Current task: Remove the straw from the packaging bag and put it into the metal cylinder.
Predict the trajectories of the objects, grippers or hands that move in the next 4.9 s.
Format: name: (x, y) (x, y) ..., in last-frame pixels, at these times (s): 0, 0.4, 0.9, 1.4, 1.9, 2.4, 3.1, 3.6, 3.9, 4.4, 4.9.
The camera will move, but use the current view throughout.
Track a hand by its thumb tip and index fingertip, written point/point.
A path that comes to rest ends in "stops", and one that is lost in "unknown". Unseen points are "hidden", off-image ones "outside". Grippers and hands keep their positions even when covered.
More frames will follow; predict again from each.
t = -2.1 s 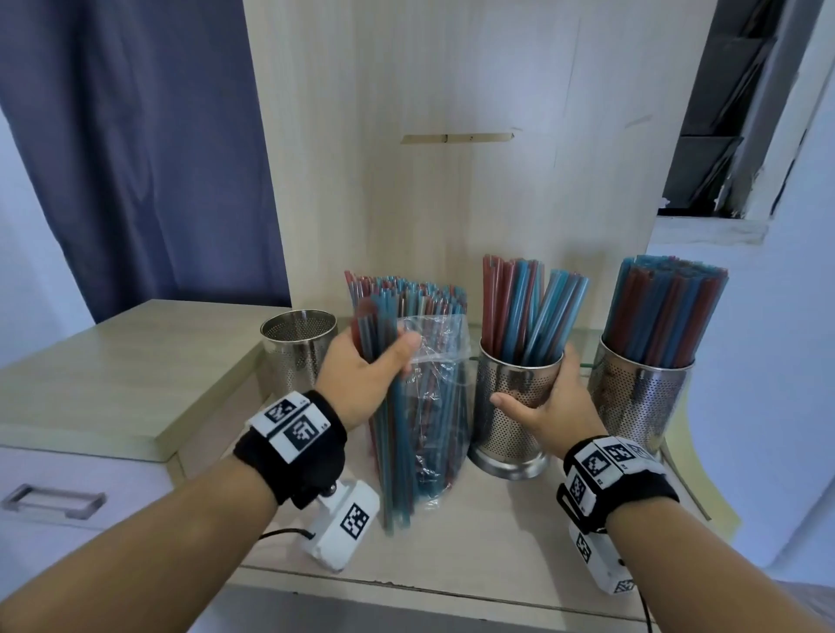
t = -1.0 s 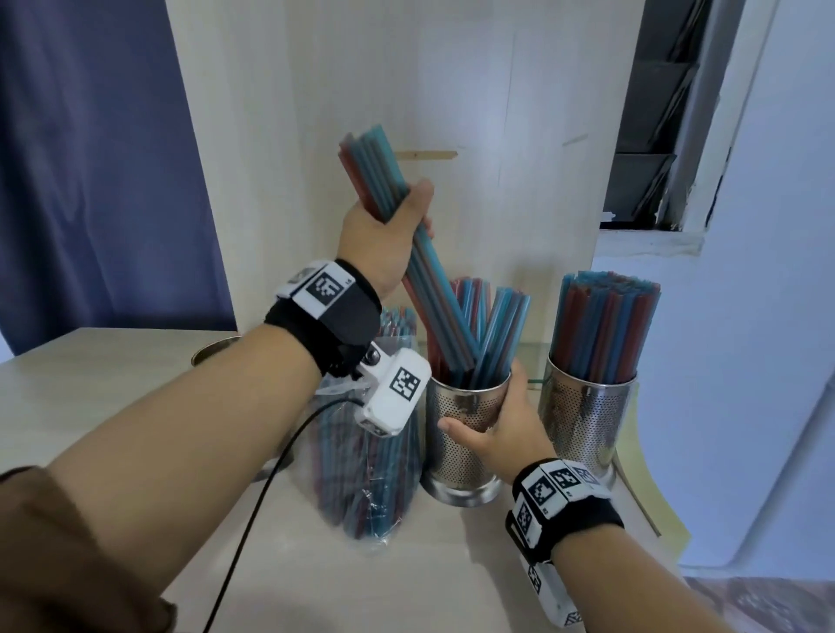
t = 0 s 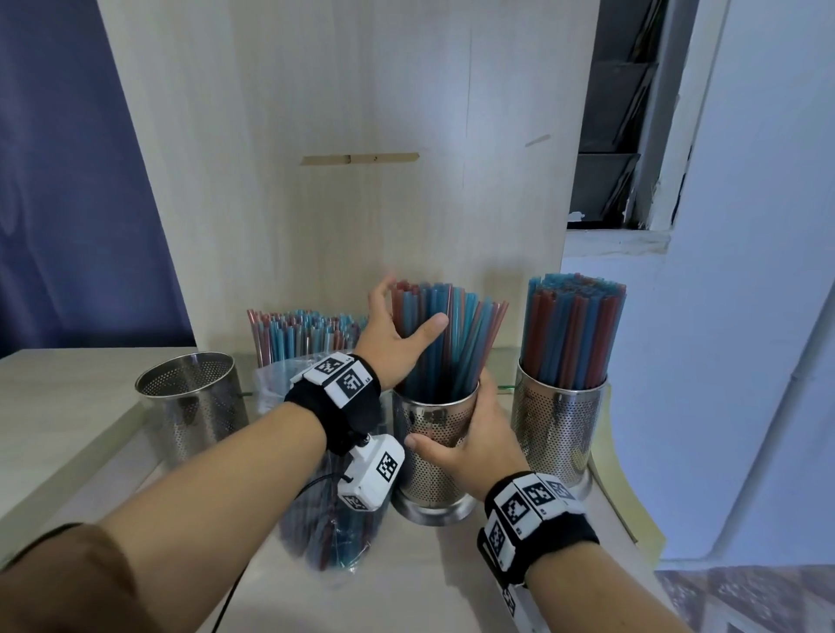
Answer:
clear plastic bag of straws: (320, 457) (320, 457) (320, 457) (320, 457) (320, 457) (339, 441) (321, 458) (283, 479) (273, 464) (281, 467) (278, 457)
left hand: (445, 318)/(398, 277) (438, 286)/(424, 295) (467, 348)/(405, 288) (446, 333)/(389, 290) (367, 326)/(304, 288) (374, 384)/(254, 338) (343, 404)/(253, 342) (307, 499)/(243, 362) (306, 479)/(250, 357) (323, 472)/(271, 371) (328, 470)/(251, 362)
right hand: (405, 439)/(460, 362) (405, 439)/(461, 359) (407, 438)/(460, 359) (406, 438)/(464, 358) (406, 440)/(462, 359) (406, 439)/(460, 359) (409, 438)/(463, 361) (307, 485)/(359, 376) (303, 463)/(331, 382) (328, 399)/(362, 365) (331, 387)/(340, 374)

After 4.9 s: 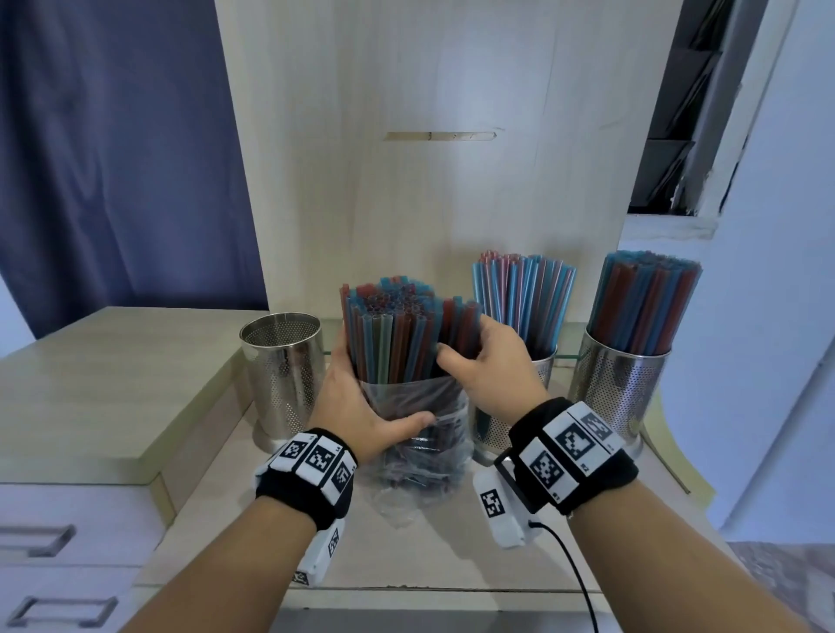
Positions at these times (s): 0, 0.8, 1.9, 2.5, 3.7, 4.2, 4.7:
bunch of red and blue straws: (459, 337) (479, 296) (553, 274) (530, 298) hidden hidden hidden
left hand: (431, 414)/(358, 318) (432, 414)/(357, 320) (423, 409)/(358, 329) (424, 410)/(359, 328) (425, 409)/(363, 330) stops
right hand: (435, 341)/(440, 331) (476, 255)/(473, 256) (544, 224)/(549, 223) (507, 272)/(536, 251) (534, 312)/(575, 274) (483, 348)/(488, 323) (505, 370)/(561, 326)

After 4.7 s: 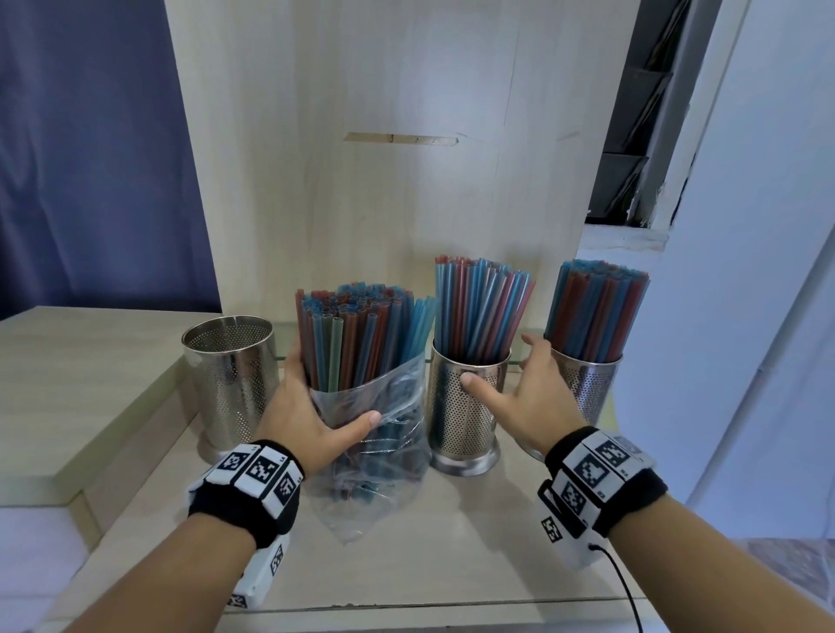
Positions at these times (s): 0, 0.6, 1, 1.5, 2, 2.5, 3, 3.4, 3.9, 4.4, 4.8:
clear plastic bag of straws: (367, 402) (380, 402) (362, 365) (375, 369) (393, 368) (413, 372) stops
bunch of red and blue straws: hidden hidden hidden hidden hidden hidden (322, 305) (319, 301) (307, 288) (304, 190) (334, 139)
left hand: (376, 417)/(313, 341) (378, 420)/(320, 339) (363, 375)/(316, 328) (377, 377)/(336, 346) (387, 347)/(330, 334) (369, 315)/(310, 289) (338, 304)/(332, 307) (338, 286)/(325, 291) (322, 247)/(317, 260) (315, 99)/(314, 121) (333, 20)/(340, 62)
right hand: (461, 377)/(518, 333) (442, 392)/(491, 336) stops

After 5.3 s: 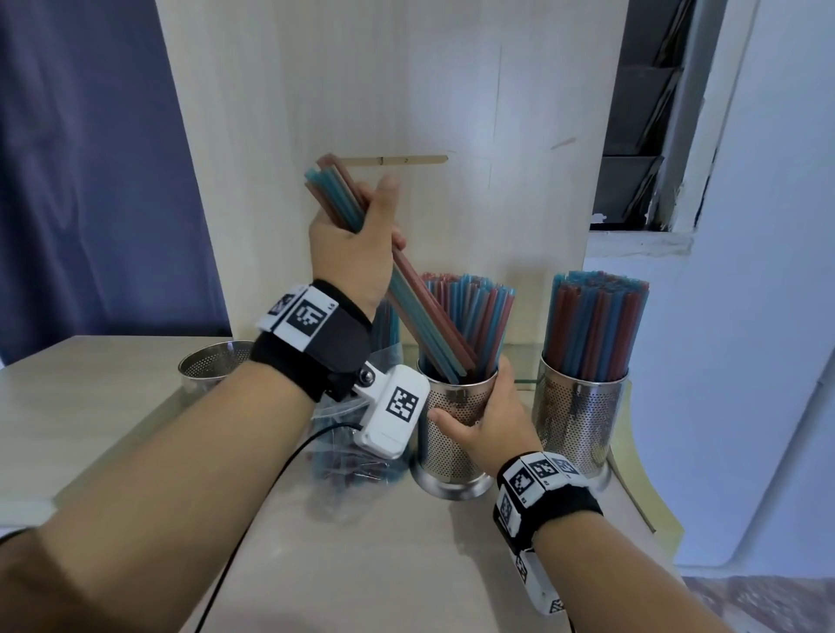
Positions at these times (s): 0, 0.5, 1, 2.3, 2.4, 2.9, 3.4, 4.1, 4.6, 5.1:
clear plastic bag of straws: (355, 424) (355, 424) (355, 424) (355, 424) (355, 424) (362, 394) (345, 364) (351, 384) stops
bunch of red and blue straws: (394, 271) (432, 296) hidden hidden hidden hidden hidden hidden hidden hidden
left hand: (391, 179)/(380, 205) (469, 228)/(431, 231) (495, 299)/(432, 246) (397, 296)/(301, 261) (402, 331)/(296, 283) (382, 352)/(342, 333) (366, 362)/(313, 321) (370, 380)/(347, 361) (354, 348)/(330, 336) (331, 325)/(319, 321)

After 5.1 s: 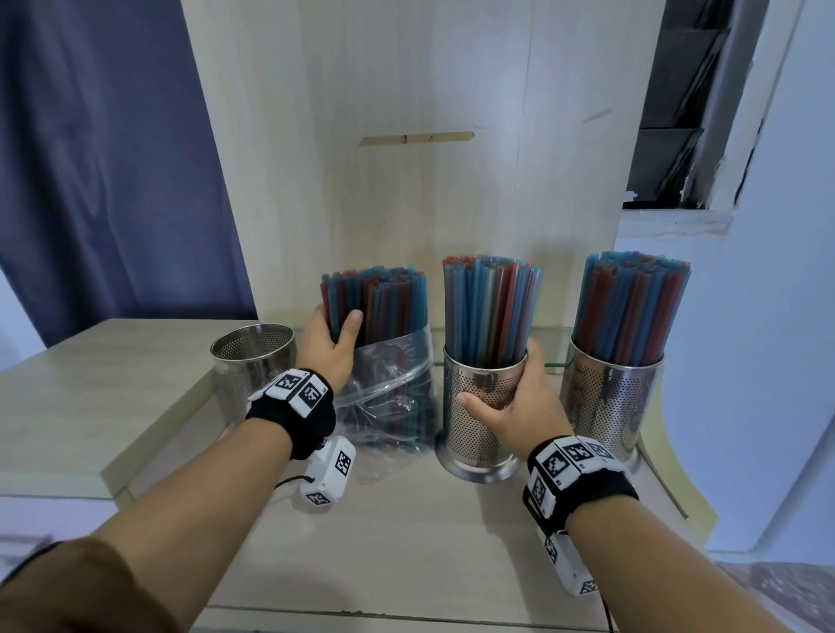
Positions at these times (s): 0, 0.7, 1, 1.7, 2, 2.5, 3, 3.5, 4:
clear plastic bag of straws: (382, 369) (382, 369) (382, 369) (382, 369) (382, 369) (355, 365) (357, 369) (352, 375) (339, 381)
bunch of red and blue straws: (338, 313) (326, 308) (317, 290) (291, 238) (304, 260) (309, 271) (242, 210) (168, 179) (110, 151)
left hand: (356, 309)/(344, 305) (342, 287)/(336, 292) (327, 252)/(319, 250) (291, 177)/(289, 187) (305, 216)/(304, 226) (312, 235)/(316, 247) (236, 141)/(238, 160) (147, 106)/(150, 124) (80, 74)/(83, 93)
right hand: (458, 397)/(507, 335) (457, 397)/(506, 334) (457, 398)/(507, 335) (459, 398)/(508, 335) (458, 380)/(535, 312) (317, 380)/(411, 290) (346, 343)/(417, 297) (361, 332)/(433, 305) (330, 351)/(397, 286)

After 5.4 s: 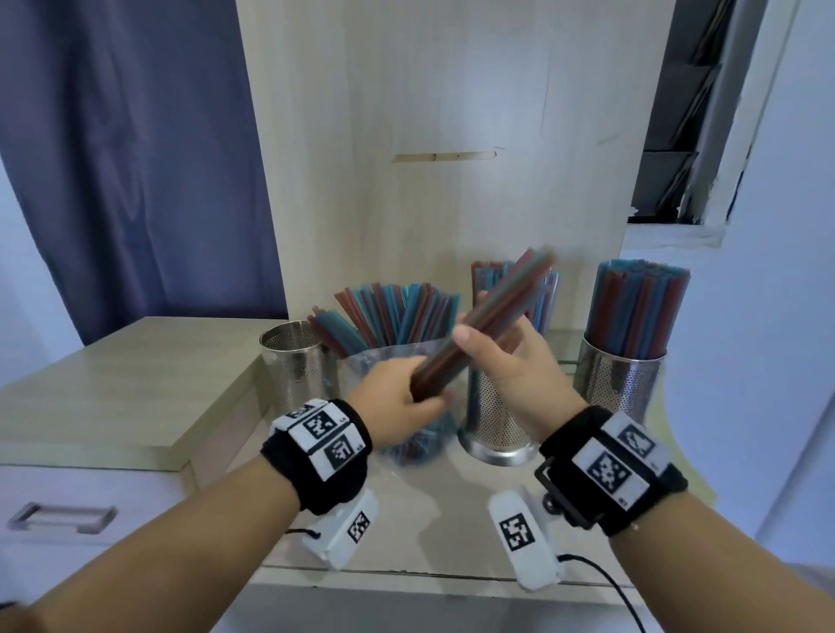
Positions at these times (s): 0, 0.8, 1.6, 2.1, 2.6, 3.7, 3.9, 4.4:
clear plastic bag of straws: (395, 359) (395, 359) (395, 359) (395, 359) (395, 359) (420, 364) (426, 370) (419, 374)
bunch of red and blue straws: (480, 324) (567, 231) (523, 298) hidden hidden hidden hidden hidden
left hand: (453, 394)/(435, 398) (532, 382)/(469, 296) (523, 375)/(474, 290) (523, 375)/(468, 294) (495, 361)/(443, 291) (451, 342)/(347, 305) (460, 348)/(378, 318) (430, 360)/(397, 325)
right hand: (453, 325)/(465, 312) (539, 196)/(548, 210) (510, 258)/(537, 195) (498, 308)/(493, 248) (512, 340)/(565, 271) (484, 377)/(527, 338) stops

